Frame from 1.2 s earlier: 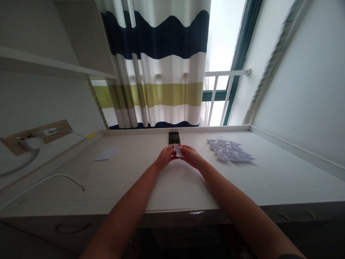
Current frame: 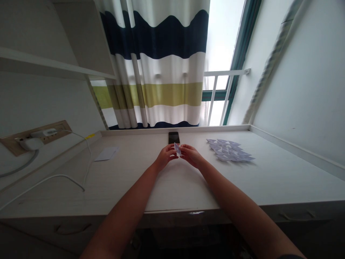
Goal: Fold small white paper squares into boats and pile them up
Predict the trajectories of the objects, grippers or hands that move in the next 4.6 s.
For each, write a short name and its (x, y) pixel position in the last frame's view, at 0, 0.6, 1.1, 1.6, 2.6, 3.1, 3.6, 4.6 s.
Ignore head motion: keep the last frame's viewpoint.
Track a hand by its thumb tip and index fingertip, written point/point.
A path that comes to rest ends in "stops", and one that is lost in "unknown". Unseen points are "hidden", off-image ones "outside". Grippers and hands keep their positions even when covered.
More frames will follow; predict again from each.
white paper boat: (177, 150) (178, 149) (181, 144) (217, 140) (252, 154) stops
left hand: (177, 151)/(179, 145) (178, 148)/(180, 144) (181, 140)/(181, 141) (217, 136)/(215, 136) (243, 142)/(243, 143) (174, 140)/(174, 144) (118, 149)/(120, 148) (110, 155)/(108, 152)
right hand: (180, 147)/(181, 149) (181, 146)/(181, 148) (182, 141)/(183, 142) (220, 138)/(221, 138) (262, 144)/(259, 145) (180, 140)/(178, 140) (124, 152)/(123, 152) (124, 154)/(121, 155)

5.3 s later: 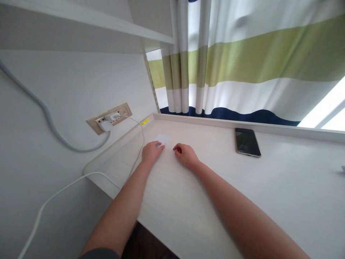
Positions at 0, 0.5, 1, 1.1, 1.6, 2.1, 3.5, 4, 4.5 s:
small white paper square: (160, 141) (161, 143) (170, 134) (175, 135) (242, 155) (280, 180) (278, 196) (277, 194) (284, 195)
left hand: (163, 146)/(161, 144) (156, 141)/(157, 142) (164, 137)/(163, 136) (171, 138)/(169, 137) (239, 157)/(233, 157) (280, 188)/(267, 181) (279, 196)/(276, 180) (290, 207)/(280, 183) (289, 205)/(279, 198)
right hand: (177, 151)/(173, 150) (177, 152)/(173, 151) (176, 140)/(175, 139) (181, 139)/(181, 140) (254, 162)/(254, 158) (307, 200)/(312, 197) (308, 208)/(299, 197) (298, 211)/(298, 203) (303, 212)/(302, 205)

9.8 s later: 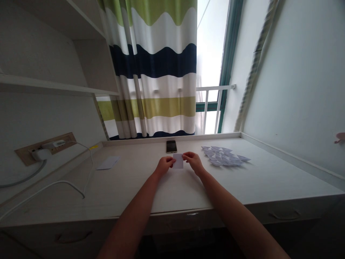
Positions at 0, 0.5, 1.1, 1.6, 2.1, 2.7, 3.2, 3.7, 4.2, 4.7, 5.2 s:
left hand: (176, 160)/(176, 163) (177, 160)/(176, 163) (176, 157)/(176, 159) (175, 157)/(176, 155) (173, 158)/(176, 157) (177, 159)/(176, 158) (179, 161)/(177, 162) stops
right hand: (182, 156)/(182, 156) (182, 155)/(183, 156) (180, 158)/(181, 157) (181, 157)/(182, 155) (182, 157)/(180, 157) (179, 159)/(179, 157) (177, 161)/(178, 159) (177, 162)/(178, 159) (177, 162)/(178, 159) (177, 160)/(178, 162) (178, 160)/(179, 162)

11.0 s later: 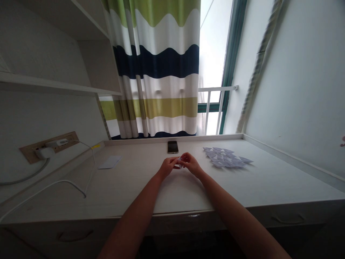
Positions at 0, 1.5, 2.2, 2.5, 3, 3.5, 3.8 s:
left hand: (179, 159)/(182, 158) (178, 161)/(175, 159) (176, 159)/(174, 163) (176, 159)/(175, 162) (176, 157)/(174, 160) (175, 155)/(174, 159) (177, 156)/(177, 160)
right hand: (178, 162)/(182, 158) (179, 162)/(181, 158) (179, 162)/(181, 161) (180, 161)/(179, 162) (178, 163)/(175, 163) (177, 164)/(174, 163) (179, 161)/(179, 160)

